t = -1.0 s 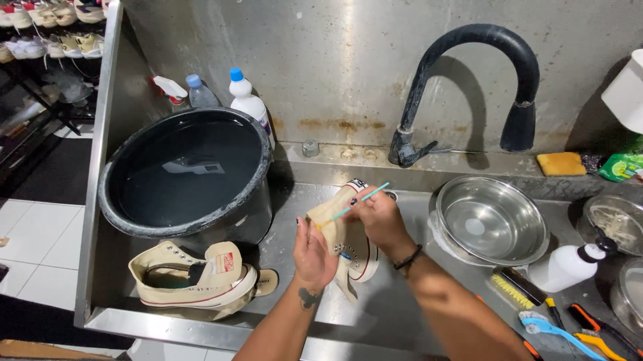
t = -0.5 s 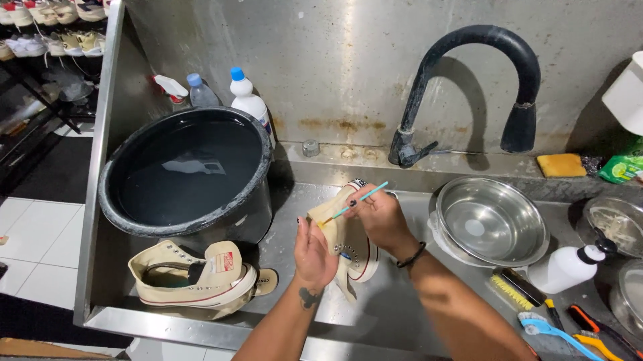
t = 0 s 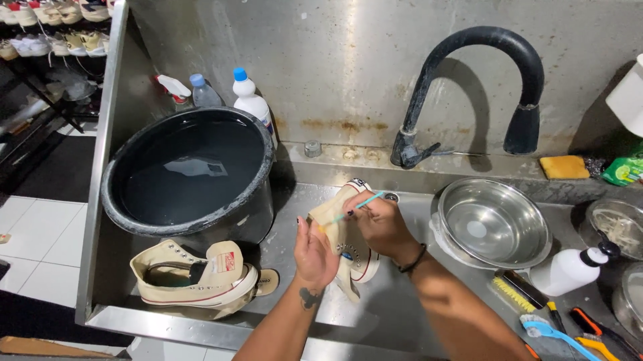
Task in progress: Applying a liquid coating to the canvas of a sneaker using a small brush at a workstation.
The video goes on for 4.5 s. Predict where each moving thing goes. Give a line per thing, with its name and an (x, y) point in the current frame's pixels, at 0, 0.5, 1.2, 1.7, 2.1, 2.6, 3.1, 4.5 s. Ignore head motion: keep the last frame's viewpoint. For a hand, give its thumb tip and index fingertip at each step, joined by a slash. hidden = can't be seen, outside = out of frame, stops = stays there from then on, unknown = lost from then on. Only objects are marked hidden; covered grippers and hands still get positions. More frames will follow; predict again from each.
small teal-handled paintbrush: (353, 210) (359, 219) (421, 213) (432, 222) (403, 211) (362, 210) (355, 226) (362, 203)
left hand: (299, 215)/(334, 194) (294, 215)/(331, 194) (292, 216)/(321, 196) (291, 214)/(324, 195) (297, 217)/(331, 199) (301, 217)/(336, 199) (300, 218)/(331, 199) (304, 218)/(338, 200)
right hand: (349, 207)/(346, 213) (348, 220)/(348, 224) (416, 212)/(413, 211) (430, 224)/(428, 225) (405, 210)/(404, 207) (358, 208)/(354, 211) (350, 223)/(349, 227) (361, 200)/(359, 207)

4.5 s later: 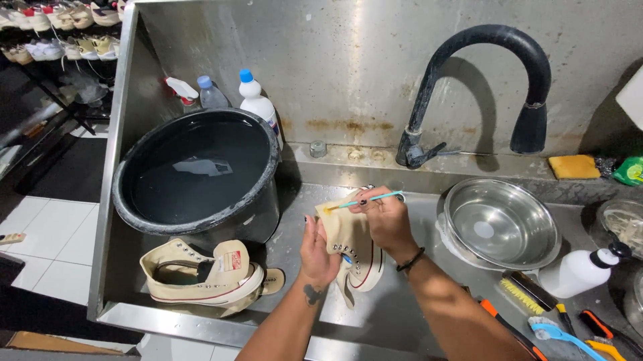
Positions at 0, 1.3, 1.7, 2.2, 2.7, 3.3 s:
small teal-handled paintbrush: (365, 201) (379, 212) (386, 210) (391, 213) (383, 213) (392, 211)
right hand: (364, 198)/(362, 204) (383, 207)/(376, 217) (386, 206)/(381, 214) (388, 206)/(389, 226) (379, 209)/(377, 218) (396, 208)/(386, 215)

